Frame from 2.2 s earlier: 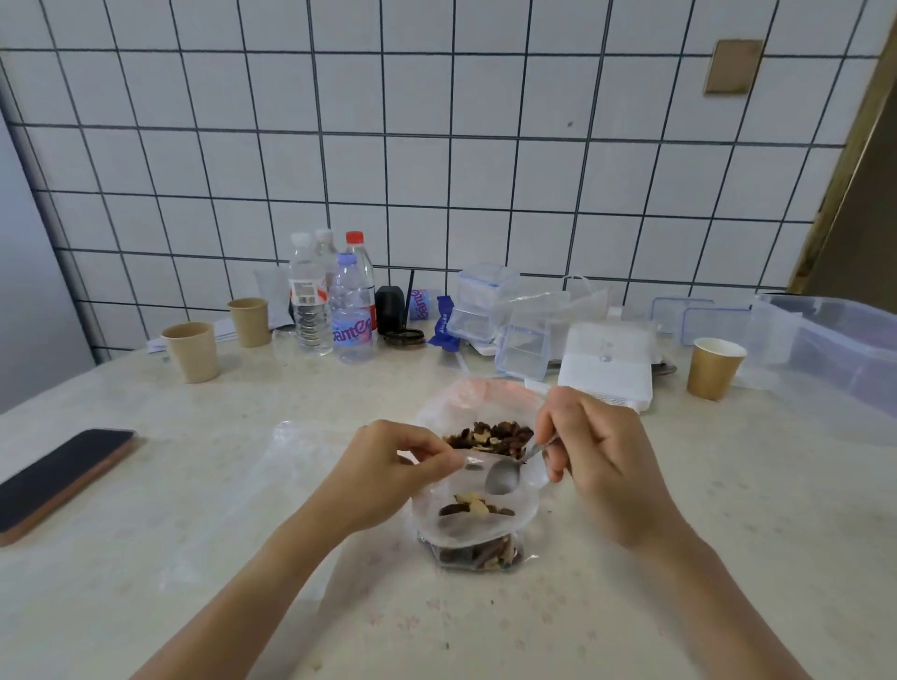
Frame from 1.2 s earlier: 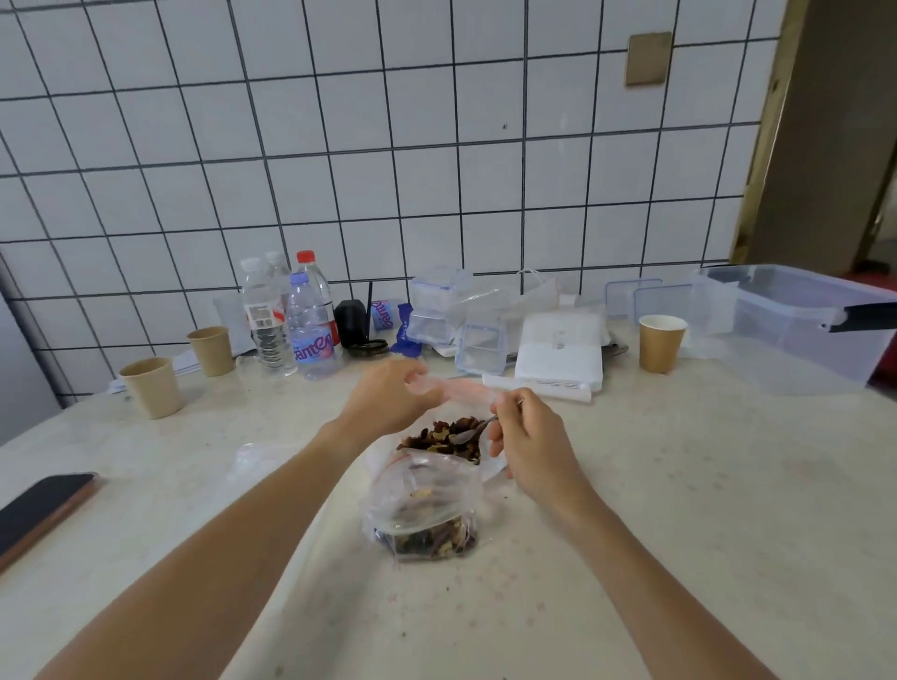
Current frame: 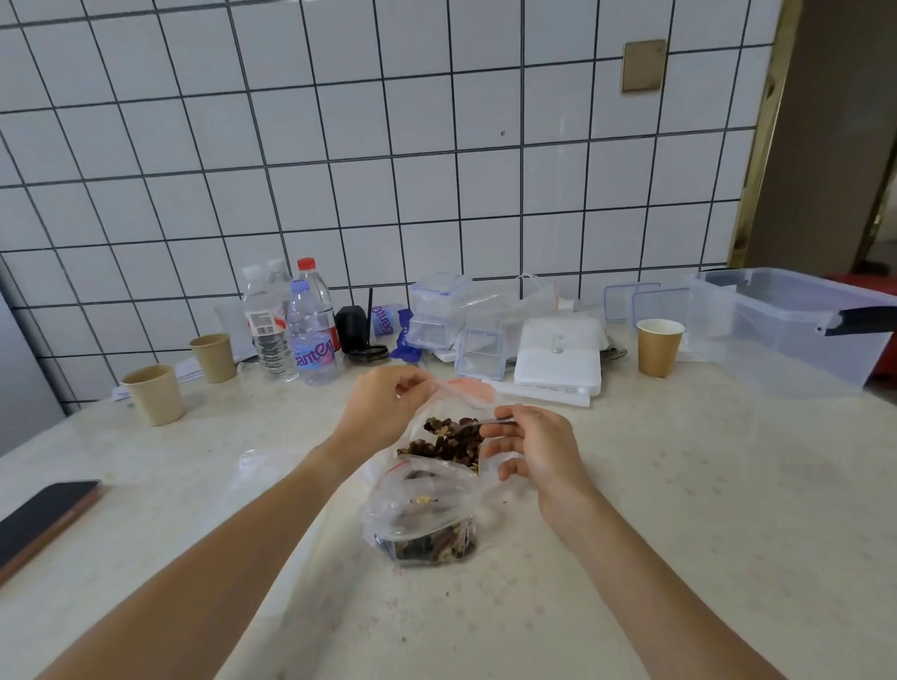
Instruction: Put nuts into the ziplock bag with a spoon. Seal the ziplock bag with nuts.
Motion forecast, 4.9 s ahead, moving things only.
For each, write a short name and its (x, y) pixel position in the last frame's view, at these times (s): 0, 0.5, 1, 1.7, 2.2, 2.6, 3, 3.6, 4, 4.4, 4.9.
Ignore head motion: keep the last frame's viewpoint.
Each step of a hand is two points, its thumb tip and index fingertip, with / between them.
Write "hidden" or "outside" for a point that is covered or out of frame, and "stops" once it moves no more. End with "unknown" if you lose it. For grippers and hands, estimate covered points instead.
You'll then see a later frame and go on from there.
metal spoon: (476, 423) (489, 413) (445, 458) (481, 442) (452, 453) (452, 453) hidden hidden hidden hidden hidden
left hand: (436, 383)/(441, 383) (385, 423)/(378, 451) (389, 472)/(389, 498) (386, 468)/(388, 494) (379, 485)/(381, 526) (374, 494)/(365, 494) (385, 465)/(405, 480) (363, 480)/(358, 484) (374, 463)/(387, 466) (366, 455)/(361, 491) (345, 453)/(350, 451)
right hand: (515, 412)/(493, 419) (527, 386)/(509, 401) (456, 419)/(458, 457) (510, 430)/(508, 439) (479, 470)/(485, 500) (468, 485)/(474, 486) (461, 470)/(451, 483) (478, 471)/(472, 480) (469, 466)/(459, 476) (459, 474)/(470, 480) (481, 466)/(497, 475)

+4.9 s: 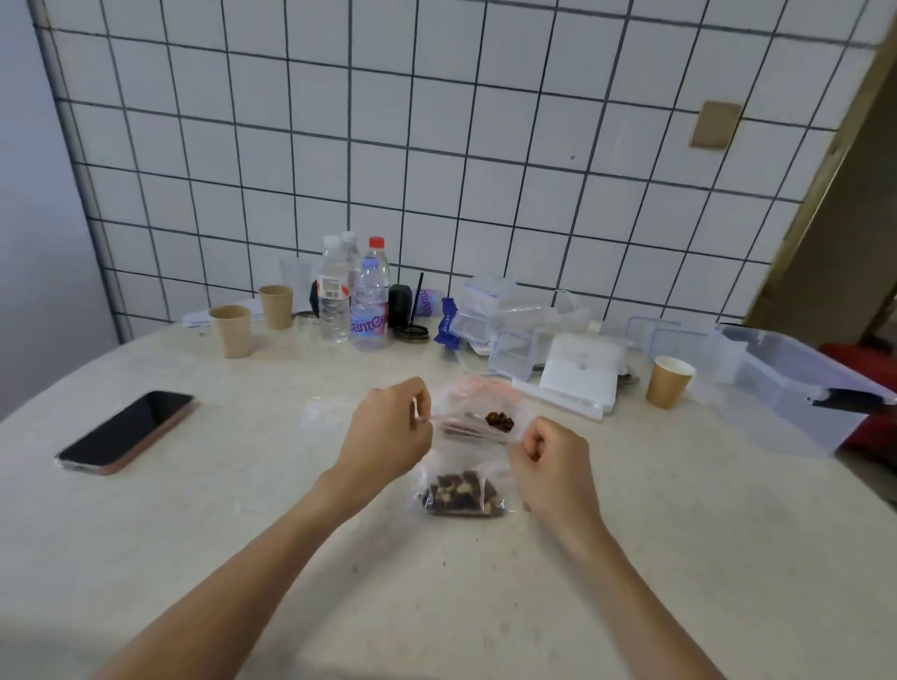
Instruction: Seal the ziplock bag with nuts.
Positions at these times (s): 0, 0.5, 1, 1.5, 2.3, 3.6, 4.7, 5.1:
clear ziplock bag: (465, 470) (465, 478) (485, 466) (490, 457) (488, 458) (489, 447) (483, 483) (485, 481)
left hand: (416, 419)/(423, 419) (449, 429)/(435, 440) (436, 404)/(442, 401) (468, 430)/(474, 414) (471, 370)/(460, 373) (465, 381)/(451, 373) (480, 411)/(465, 391) (463, 420)/(462, 400)
right hand: (520, 452)/(537, 461) (498, 455)/(493, 469) (520, 416)/(541, 435) (522, 427)/(523, 428) (533, 415)/(544, 424) (525, 396)/(526, 397) (524, 426)/(535, 415) (530, 431)/(539, 414)

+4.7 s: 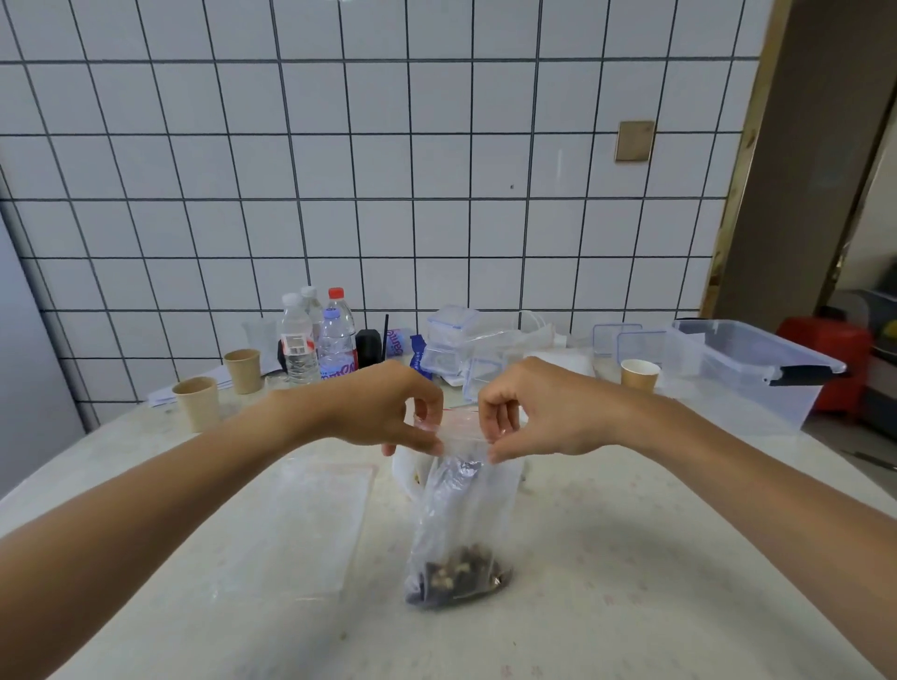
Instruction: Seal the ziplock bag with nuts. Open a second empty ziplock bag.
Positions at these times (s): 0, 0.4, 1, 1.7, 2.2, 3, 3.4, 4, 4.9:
clear ziplock bag: (460, 522) (461, 519) (453, 480) (458, 476) (525, 431) (585, 429) stops
clear ziplock bag: (300, 530) (300, 530) (300, 530) (300, 530) (300, 530) (300, 530) (300, 530) (314, 522) (416, 494)
left hand: (446, 449)/(428, 431) (430, 461)/(425, 441) (412, 418)/(400, 410) (434, 484)/(442, 496) (463, 454)/(481, 459) (511, 545)/(505, 532) (455, 488)/(458, 493) (309, 498)/(312, 500) (423, 463)/(416, 447)
right hand: (488, 457)/(497, 445) (496, 461)/(503, 442) (504, 421)/(516, 421) (480, 507)/(492, 469) (544, 437)/(532, 457) (606, 399)/(618, 407) (521, 440)/(517, 434) (457, 513)/(466, 530) (439, 430)/(430, 443)

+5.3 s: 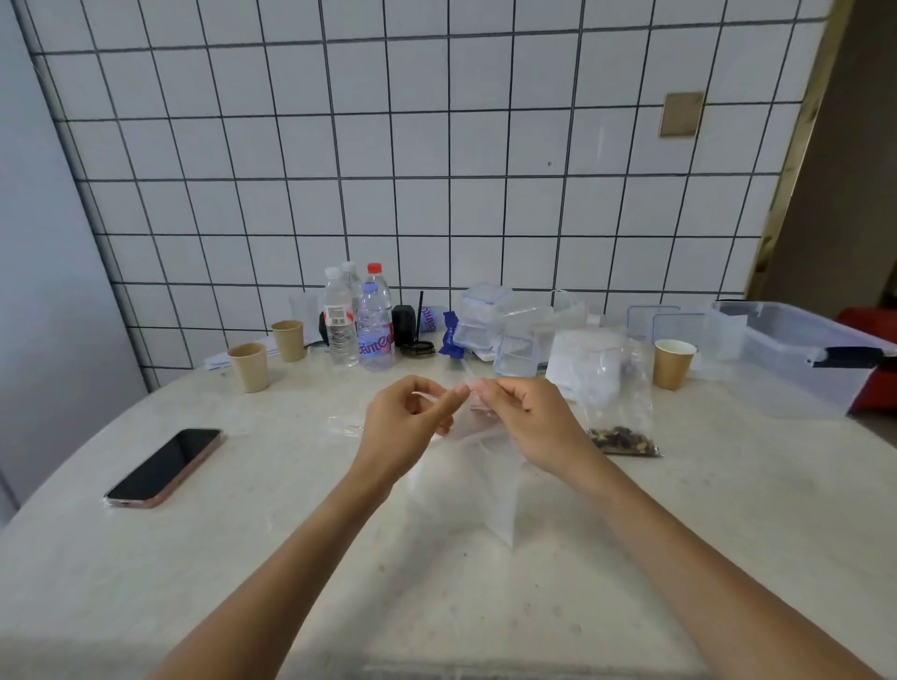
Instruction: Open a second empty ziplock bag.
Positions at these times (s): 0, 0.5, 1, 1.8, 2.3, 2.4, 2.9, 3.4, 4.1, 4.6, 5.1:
clear ziplock bag: (467, 463) (469, 444) (481, 412) (482, 406) (490, 397) (487, 395) (489, 385) (499, 395) (490, 404) (489, 402) (491, 420)
left hand: (467, 386)/(448, 402) (421, 405)/(406, 404) (444, 390)/(429, 399) (442, 399)/(453, 398) (476, 423)/(459, 406) (476, 412)/(453, 408) (452, 397)/(438, 405) (462, 398)/(465, 391) (483, 425)/(465, 414) (453, 412)/(442, 419) (459, 411)/(475, 406)
right hand: (478, 379)/(473, 409) (508, 400)/(512, 396) (512, 399)/(514, 392) (526, 391)/(496, 382) (497, 410)/(502, 391) (502, 406)/(512, 403) (527, 406)/(543, 396) (533, 391)/(523, 386) (501, 418)/(506, 411) (525, 418)/(529, 412) (522, 413)/(510, 411)

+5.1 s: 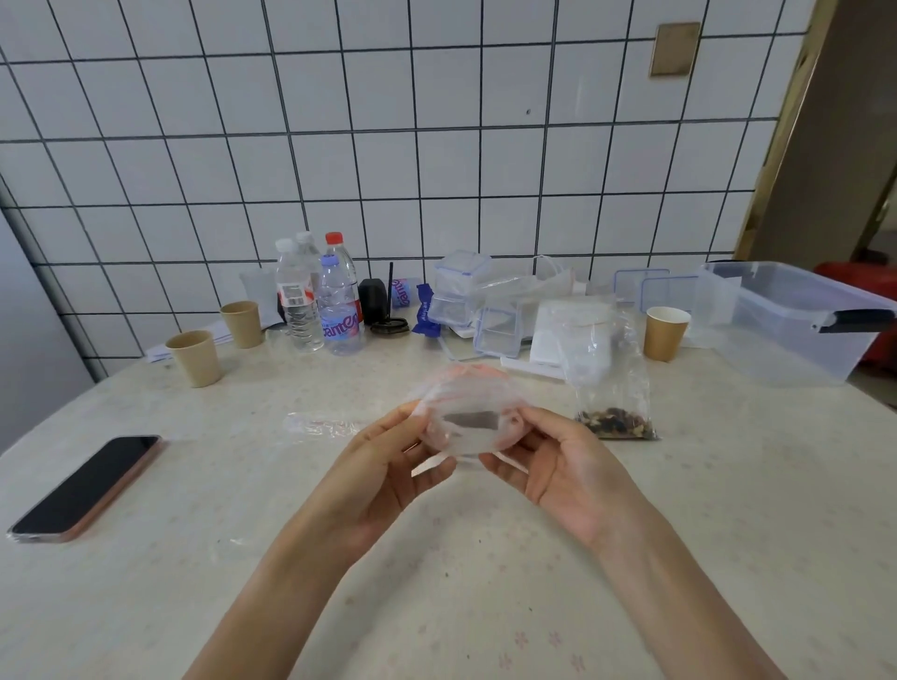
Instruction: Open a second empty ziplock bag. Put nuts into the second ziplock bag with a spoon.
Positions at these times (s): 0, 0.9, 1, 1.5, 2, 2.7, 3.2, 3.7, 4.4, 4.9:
metal spoon: hidden (492, 421) (492, 421) (492, 421) (492, 421) (492, 421) (492, 421) (488, 415) (514, 407) (503, 430)
clear ziplock bag: (471, 421) (469, 449) (473, 457) (487, 475) (480, 490) (475, 512) stops
left hand: (432, 412)/(451, 403) (465, 454)/(443, 454) (448, 446)/(427, 442) (440, 478)/(461, 479) (441, 494)/(484, 475) (458, 529)/(467, 491) (415, 430)/(373, 447) (427, 397)/(401, 404) (422, 396)/(428, 401) (431, 398)/(438, 391)
right hand: (508, 411)/(494, 408) (499, 454)/(488, 454) (506, 460)/(498, 462) (545, 464)/(529, 454) (534, 478)/(475, 485) (497, 510)/(479, 493) (536, 407)/(584, 444) (503, 417)/(547, 448) (541, 374)/(560, 406) (532, 408)/(523, 435)

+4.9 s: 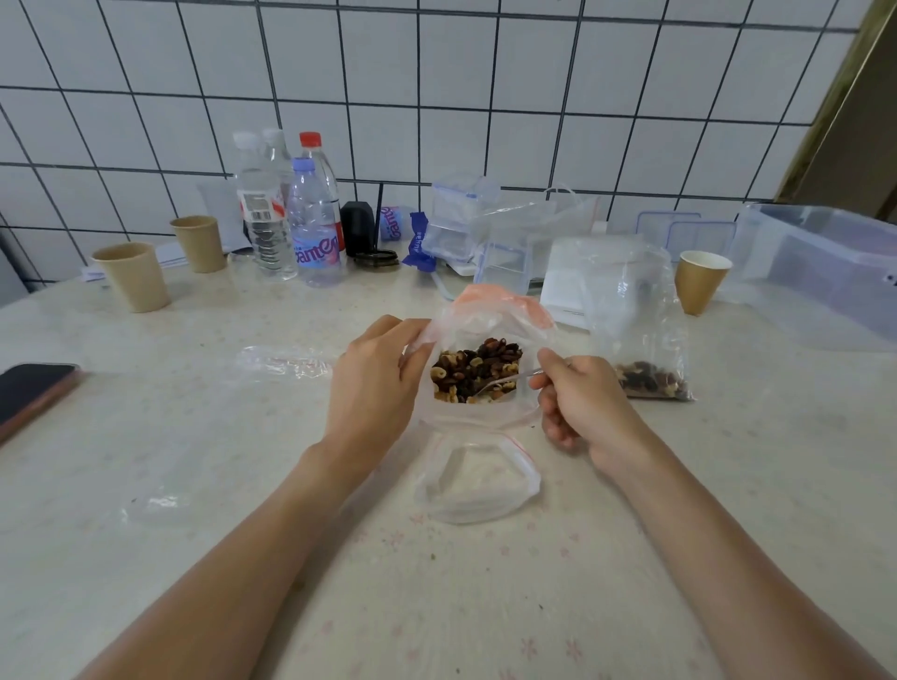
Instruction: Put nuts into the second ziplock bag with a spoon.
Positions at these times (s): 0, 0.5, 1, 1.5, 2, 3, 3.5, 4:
metal spoon: (512, 377) (520, 365) (545, 346) (543, 402) (550, 351) (511, 381) (521, 371) (530, 348)
clear ziplock bag: (478, 478) (478, 478) (478, 478) (483, 453) (483, 476) stops
left hand: (422, 333)/(432, 326) (431, 323)/(409, 316) (464, 404)/(424, 423) (449, 421)/(438, 443) (461, 411)/(434, 435) (418, 350)/(421, 349) (398, 336)/(404, 340) (422, 344)/(379, 340)
right hand: (547, 354)/(533, 386) (556, 346)/(541, 376) (581, 315)/(584, 356) (577, 338)/(600, 387) (593, 304)/(596, 354) (538, 363)/(527, 394) (558, 354)/(543, 385) (570, 328)/(557, 366)

